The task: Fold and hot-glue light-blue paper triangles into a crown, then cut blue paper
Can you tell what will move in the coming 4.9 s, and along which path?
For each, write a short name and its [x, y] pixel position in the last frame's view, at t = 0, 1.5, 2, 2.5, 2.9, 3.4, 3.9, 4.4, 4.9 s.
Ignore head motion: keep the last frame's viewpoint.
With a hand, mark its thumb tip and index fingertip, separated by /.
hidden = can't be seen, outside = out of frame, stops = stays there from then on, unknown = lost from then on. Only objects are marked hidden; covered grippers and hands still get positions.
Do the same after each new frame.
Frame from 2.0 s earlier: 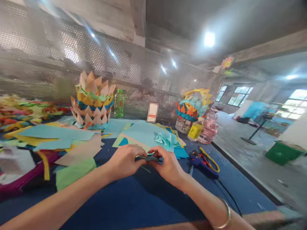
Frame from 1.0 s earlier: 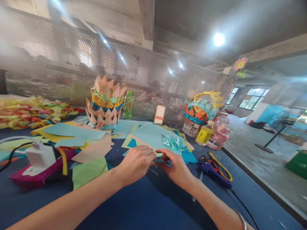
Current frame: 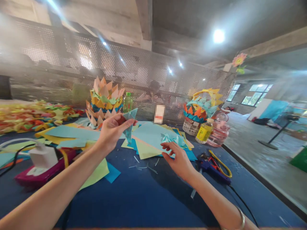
light-blue paper triangle chain: [129, 123] [152, 155] [156, 156] [148, 153] [148, 153] [118, 148] [115, 145] [116, 145] [118, 145]
blue hot glue gun: [213, 170] [213, 170] [213, 170] [213, 170] [207, 165] [209, 165] [167, 143] [169, 151] [168, 153]
left hand: [134, 120]/[132, 122] [150, 155]/[152, 152] [150, 156]/[154, 157] [147, 156]/[149, 153] [148, 151]/[148, 153] [143, 149]/[146, 153] [138, 147]/[143, 149] [138, 148]/[143, 149] [138, 150]/[144, 152]
right hand: [165, 153]/[161, 145] [161, 160]/[158, 159] [161, 159]/[156, 158] [202, 157]/[197, 155] [214, 172]/[210, 159] [215, 170]/[211, 159] [169, 152]/[166, 151] [167, 160]/[167, 160] [166, 163]/[166, 163]

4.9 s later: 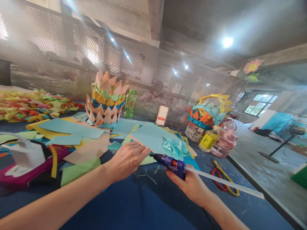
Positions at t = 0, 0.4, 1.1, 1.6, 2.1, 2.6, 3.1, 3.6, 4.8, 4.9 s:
light-blue paper triangle chain: [116, 147] [116, 147] [114, 146] [114, 145] [113, 147] [113, 148] [112, 148] [112, 150] [114, 153] [114, 153]
blue hot glue gun: [172, 164] [172, 164] [175, 163] [177, 163] [219, 171] [224, 181] stops
folded light-blue paper triangle: hidden hidden hidden hidden hidden hidden [177, 141] [179, 144] [164, 150] [163, 150]
left hand: [138, 154]/[144, 158] [137, 154]/[145, 158] [139, 151]/[144, 154] [141, 149]/[144, 152] [142, 150]/[144, 154] [141, 151]/[144, 155] [141, 150]/[143, 155] [142, 151]/[144, 156] [145, 153]/[146, 156] [146, 153]/[146, 156]
right hand: [168, 173]/[167, 172] [167, 173]/[167, 173] [170, 171]/[169, 170] [173, 169]/[175, 165] [215, 174]/[217, 170] [196, 150]/[192, 147] [178, 141]/[181, 144] [183, 139]/[179, 143] [170, 151]/[165, 151] [168, 151]/[166, 151]

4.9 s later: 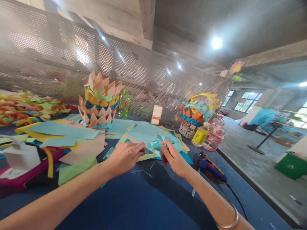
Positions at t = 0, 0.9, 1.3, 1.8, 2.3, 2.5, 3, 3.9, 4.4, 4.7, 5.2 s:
light-blue paper triangle chain: [110, 152] [114, 155] [113, 155] [111, 156] [110, 157] [109, 156] [110, 156] [112, 153] [114, 153] [118, 145] [109, 156]
folded light-blue paper triangle: [157, 146] [153, 152] [153, 153] [151, 156] [151, 157] [151, 157] [154, 157] [153, 163] [153, 163] [154, 161] [155, 154]
left hand: [141, 150]/[142, 153] [145, 157]/[144, 158] [145, 156]/[144, 158] [145, 156]/[143, 158] [145, 157]/[143, 159] [145, 156]/[143, 159] [146, 157]/[147, 156] [145, 161]/[142, 167] [146, 162]/[143, 165] [147, 160]/[147, 165] [143, 155]/[145, 155]
right hand: [162, 147]/[160, 148] [155, 154]/[156, 157] [155, 154]/[156, 158] [154, 156]/[154, 159] [154, 158]/[155, 161] [154, 159]/[154, 160] [153, 161]/[151, 159] [150, 167]/[149, 166] [149, 167]/[152, 167] [150, 164]/[148, 163] [156, 158]/[155, 153]

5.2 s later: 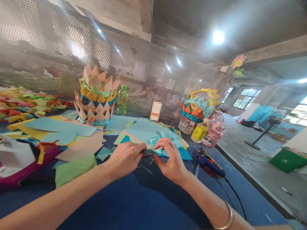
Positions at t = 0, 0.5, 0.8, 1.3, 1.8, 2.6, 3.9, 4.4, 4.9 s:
light-blue paper triangle chain: [106, 153] [107, 154] [105, 156] [104, 155] [103, 150] [101, 150] [98, 148] [97, 147] [98, 144]
blue hot glue gun: [210, 164] [210, 164] [210, 164] [210, 164] [210, 164] [202, 158] [167, 149] [166, 150] hidden
folded light-blue paper triangle: [154, 151] [150, 149] [150, 149] [151, 151] [148, 149] [147, 146] [144, 144] stops
left hand: [142, 152]/[144, 152] [144, 151]/[146, 146] [145, 152]/[147, 146] [145, 151]/[148, 151] [141, 149]/[146, 152] [140, 147]/[145, 150] [137, 144]/[139, 147] [136, 143]/[138, 147] [135, 144]/[140, 146]
right hand: [155, 155]/[154, 149] [153, 154]/[151, 152] [154, 154]/[150, 152] [153, 154]/[149, 152] [177, 138]/[172, 137] [207, 165]/[206, 157] [163, 157]/[162, 155] [163, 159]/[162, 156] unknown

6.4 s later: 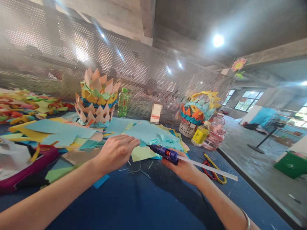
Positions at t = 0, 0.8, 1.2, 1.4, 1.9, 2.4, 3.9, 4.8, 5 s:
light-blue paper triangle chain: [95, 144] [94, 146] [93, 147] [94, 147] [95, 147] [96, 149] [101, 152] stops
blue hot glue gun: [166, 153] [207, 163] [212, 170] [216, 175] stops
folded light-blue paper triangle: hidden hidden hidden hidden [159, 149] [159, 143] [158, 145] [152, 154] [150, 151]
left hand: [132, 144]/[138, 146] [134, 144]/[137, 147] [134, 144]/[137, 148] [134, 145]/[138, 149] [134, 145]/[136, 150] [136, 147]/[137, 152] [138, 151]/[141, 156] [137, 154]/[140, 158] [136, 155]/[138, 160]
right hand: [163, 160]/[165, 162] [205, 165]/[204, 157] [210, 168]/[207, 159] [189, 151]/[183, 148] [159, 151]/[158, 152] [163, 142]/[165, 145] [162, 147]/[162, 139] [151, 160]/[150, 150] [152, 154]/[153, 144]

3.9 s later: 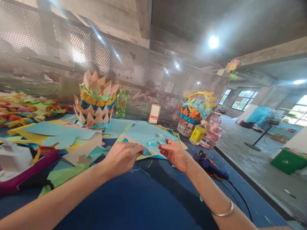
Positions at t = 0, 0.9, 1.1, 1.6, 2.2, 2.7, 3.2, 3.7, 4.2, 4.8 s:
folded light-blue paper triangle: [156, 144] [152, 153] [149, 150] [151, 156] [149, 150] [148, 153] [147, 153] [147, 152] [147, 151] [143, 155]
left hand: [138, 151]/[140, 155] [136, 153]/[140, 157] [136, 154]/[137, 159] [137, 155]/[139, 159] [139, 152]/[140, 155] [140, 155]/[142, 156] [139, 154]/[142, 156] [139, 153]/[140, 156] [141, 153]/[144, 148] [144, 156]/[147, 152]
right hand: [160, 146]/[160, 139] [150, 158]/[149, 149] [151, 153]/[152, 143] [151, 157]/[148, 156] [154, 150]/[154, 155] [153, 152]/[154, 154] [153, 153]/[153, 154] [152, 154]/[152, 155] [153, 155]/[155, 156] [151, 160]/[151, 160]

